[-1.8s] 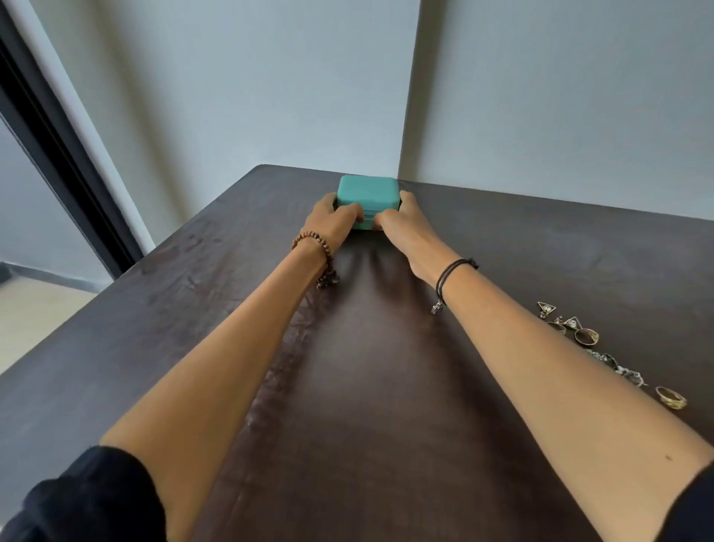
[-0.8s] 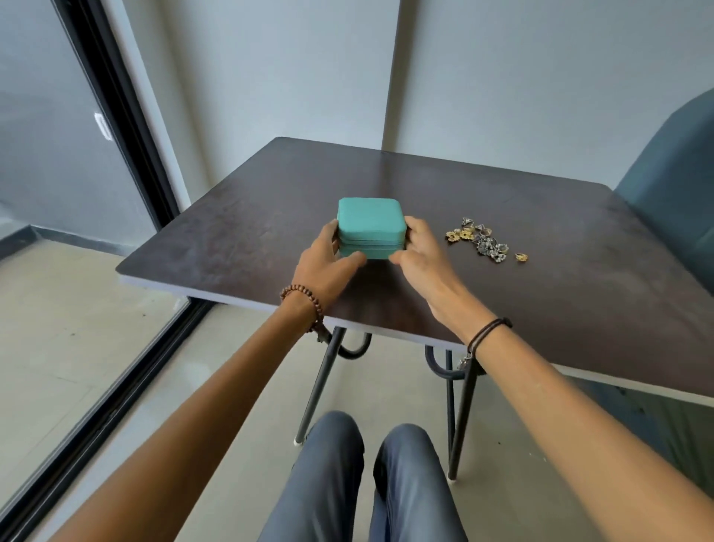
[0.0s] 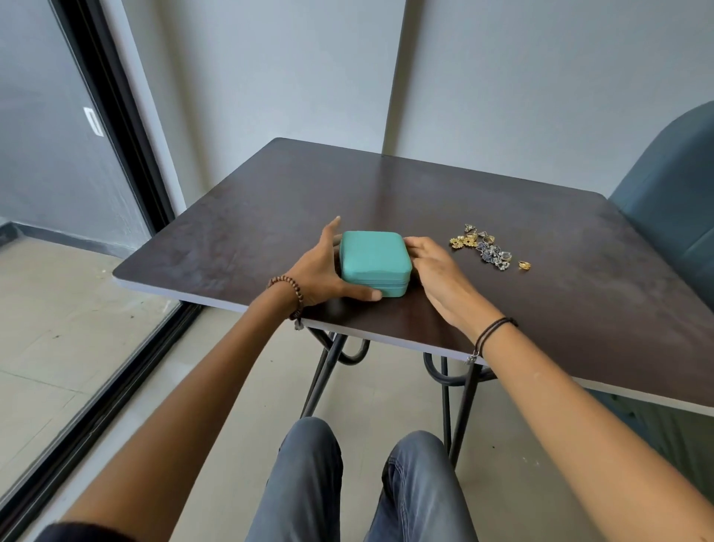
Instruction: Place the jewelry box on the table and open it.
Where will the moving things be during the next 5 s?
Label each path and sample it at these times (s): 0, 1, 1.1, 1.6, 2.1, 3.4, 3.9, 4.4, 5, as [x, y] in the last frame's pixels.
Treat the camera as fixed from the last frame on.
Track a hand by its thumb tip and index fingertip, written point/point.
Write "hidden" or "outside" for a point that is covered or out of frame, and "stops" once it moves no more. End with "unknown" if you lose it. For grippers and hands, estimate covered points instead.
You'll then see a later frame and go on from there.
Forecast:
turquoise jewelry box: [375, 263] [367, 250] [367, 250] [371, 256] [364, 256] [340, 262] [368, 271] [371, 271] [304, 250]
left hand: [377, 296]/[341, 221] [360, 269]/[356, 237] [360, 267]/[355, 237] [365, 275]/[355, 233] [366, 277]/[340, 227] [358, 298]/[333, 228] [372, 301]/[304, 222] [371, 302]/[317, 226] [311, 287]/[281, 227]
right hand: [409, 262]/[395, 244] [399, 251]/[384, 246] [399, 251]/[387, 248] [414, 248]/[411, 256] [411, 270]/[411, 281] [334, 274]/[319, 263] [315, 246]/[321, 217] [342, 243]/[358, 229] [321, 270]/[321, 229]

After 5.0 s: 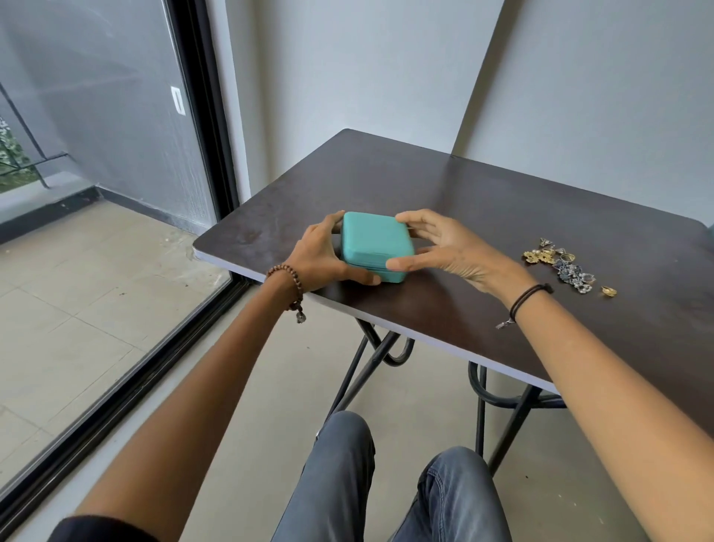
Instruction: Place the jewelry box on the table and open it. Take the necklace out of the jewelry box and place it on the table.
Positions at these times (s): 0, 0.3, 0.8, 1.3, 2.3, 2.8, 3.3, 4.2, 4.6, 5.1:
turquoise jewelry box: [376, 246] [351, 239] [357, 222] stops
thin gold necklace with small pendant: hidden hidden hidden hidden hidden hidden hidden [554, 284] [529, 267] [514, 261]
left hand: [381, 284]/[352, 220] [346, 276]/[330, 213] [359, 281]/[328, 184] [361, 277]/[331, 197] [362, 277]/[332, 197] [362, 276]/[331, 200] [380, 258]/[341, 193] [455, 215]/[455, 233] [466, 216]/[463, 234] [483, 215]/[483, 229]
right hand: [393, 268]/[394, 226] [376, 263]/[373, 216] [387, 173]/[379, 214] [377, 200]/[378, 206] [387, 184]/[388, 182] [367, 169]/[376, 169] [394, 172]/[395, 172] [534, 158]/[538, 161] [555, 166]/[562, 174] [534, 160]/[519, 178]

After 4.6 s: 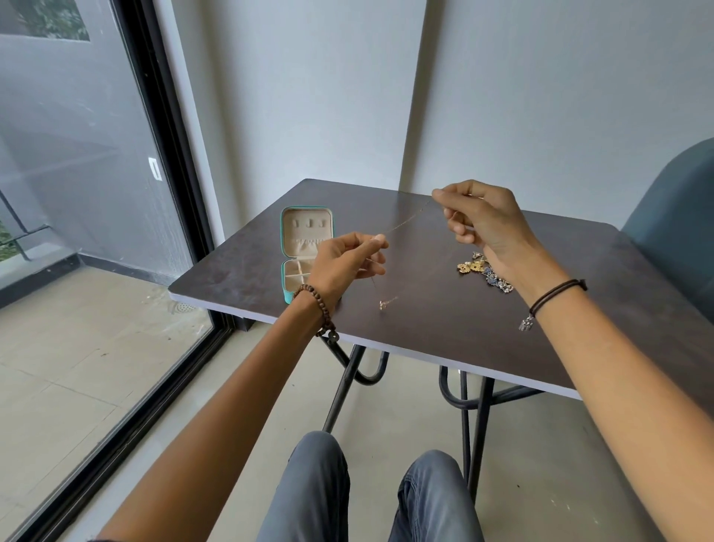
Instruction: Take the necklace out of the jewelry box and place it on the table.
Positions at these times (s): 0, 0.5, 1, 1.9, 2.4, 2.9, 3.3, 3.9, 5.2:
turquoise jewelry box: [306, 254] [306, 254] [306, 254] [306, 254] [304, 253] [301, 253] [287, 255] [293, 261] [293, 261]
thin gold necklace with small pendant: [402, 264] [408, 269] [405, 282] [403, 276] stops
rose gold necklace with ring pendant: hidden hidden hidden hidden hidden hidden [288, 272] [304, 251] [401, 270]
left hand: [382, 237]/[385, 251] [402, 236]/[406, 247] [388, 247]/[394, 245] [366, 249]/[363, 241] [314, 298]/[288, 255] [317, 295]/[286, 249] [302, 296]/[271, 249] [309, 265]/[302, 243] [399, 205]/[398, 221]
right hand: [437, 194]/[444, 199] [430, 190]/[425, 204] [411, 235]/[410, 237] [368, 241]/[368, 239] [302, 264]/[302, 263] [296, 266]/[301, 273] [284, 261]/[287, 267] [303, 236]/[303, 246] [403, 256]/[397, 273]

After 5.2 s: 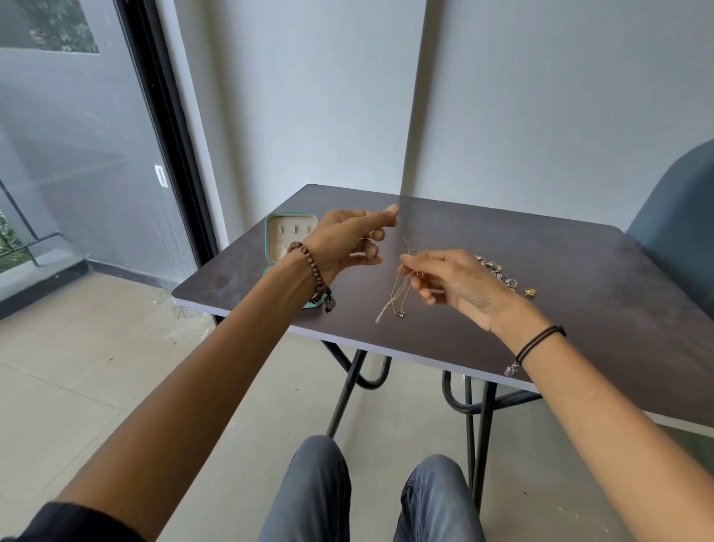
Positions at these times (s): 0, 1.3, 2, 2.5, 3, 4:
rose gold necklace with ring pendant: [399, 274] [428, 252] [426, 259] [399, 268] [374, 263] [369, 280]
left hand: [397, 209]/[396, 225] [379, 248]/[379, 263] [403, 186]/[404, 203] [423, 186]/[418, 193] [387, 193]/[382, 183] [312, 244]/[314, 240]
right hand: [401, 260]/[396, 277] [448, 199]/[457, 214] [437, 212]/[440, 237] [428, 185]/[409, 211] [392, 196]/[383, 209] [374, 241]/[377, 249]

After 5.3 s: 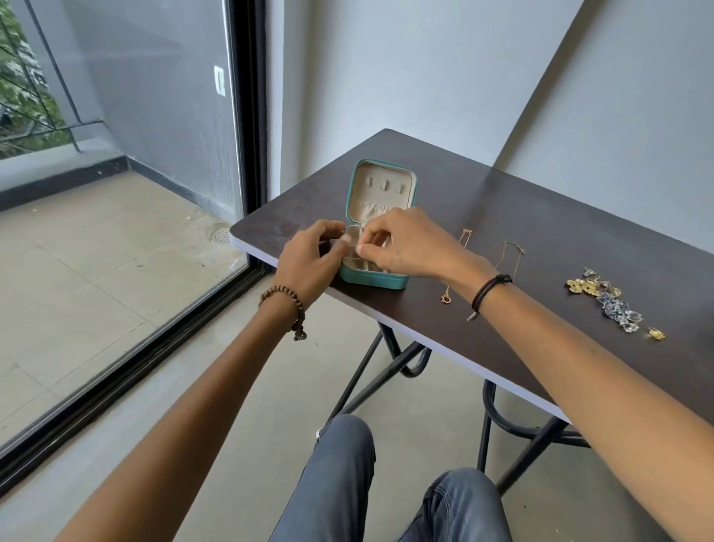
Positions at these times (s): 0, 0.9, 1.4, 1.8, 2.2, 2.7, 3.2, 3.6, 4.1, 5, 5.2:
thin gold necklace with heart pendant: hidden [358, 252] [430, 232] [514, 263] [576, 281] [594, 317] [566, 306] [602, 289] [562, 275] [556, 258] [596, 265]
left hand: [346, 235]/[345, 226] [335, 234]/[334, 222] [421, 217]/[430, 241] [486, 244]/[473, 250] [554, 237]/[531, 250] [604, 222]/[571, 240] [578, 195]/[562, 217] [531, 211]/[518, 240] [476, 227]/[475, 238] [477, 257]/[468, 268] [495, 233]/[486, 235]
right hand: [359, 246]/[360, 254] [364, 241]/[362, 238] [435, 211]/[432, 209] [519, 238]/[511, 236] [581, 256]/[552, 265] [605, 282]/[560, 294] [585, 314]/[563, 316] [640, 258]/[642, 286] [640, 228]/[625, 284] [636, 172]/[615, 179] [627, 154]/[595, 167]

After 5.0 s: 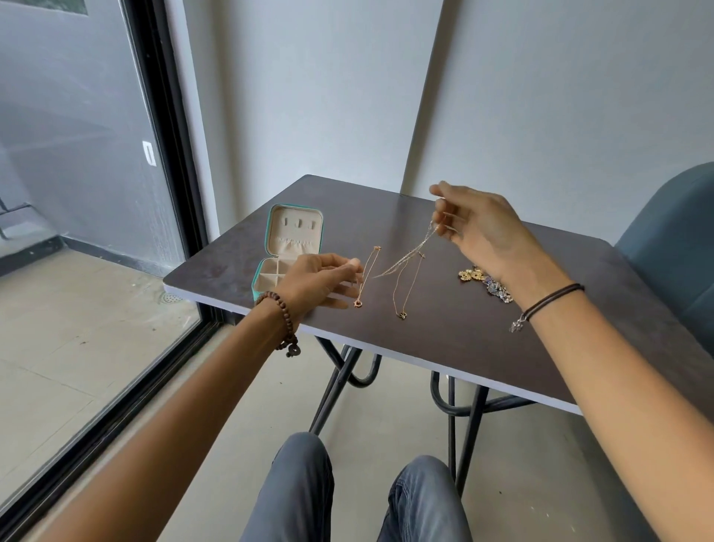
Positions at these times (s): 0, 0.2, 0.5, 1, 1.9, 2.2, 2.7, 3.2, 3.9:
thin gold necklace with heart pendant: [408, 253] [424, 252] [437, 233] [420, 245] [342, 262] [342, 269] stops
left hand: [359, 263]/[359, 273] [365, 243]/[364, 246] [412, 191]/[408, 177] [395, 193]/[390, 202] [350, 209]/[346, 211] [342, 228]/[348, 224] [358, 230]/[364, 235] [410, 247]/[409, 246] [411, 250]/[407, 244]
right hand: [440, 186]/[431, 192] [423, 176]/[413, 187] [427, 147]/[413, 173] [425, 178]/[416, 201] [362, 206]/[358, 224] [352, 223]/[353, 235] [381, 238]/[379, 240] [429, 246]/[423, 248] [426, 254]/[438, 262]

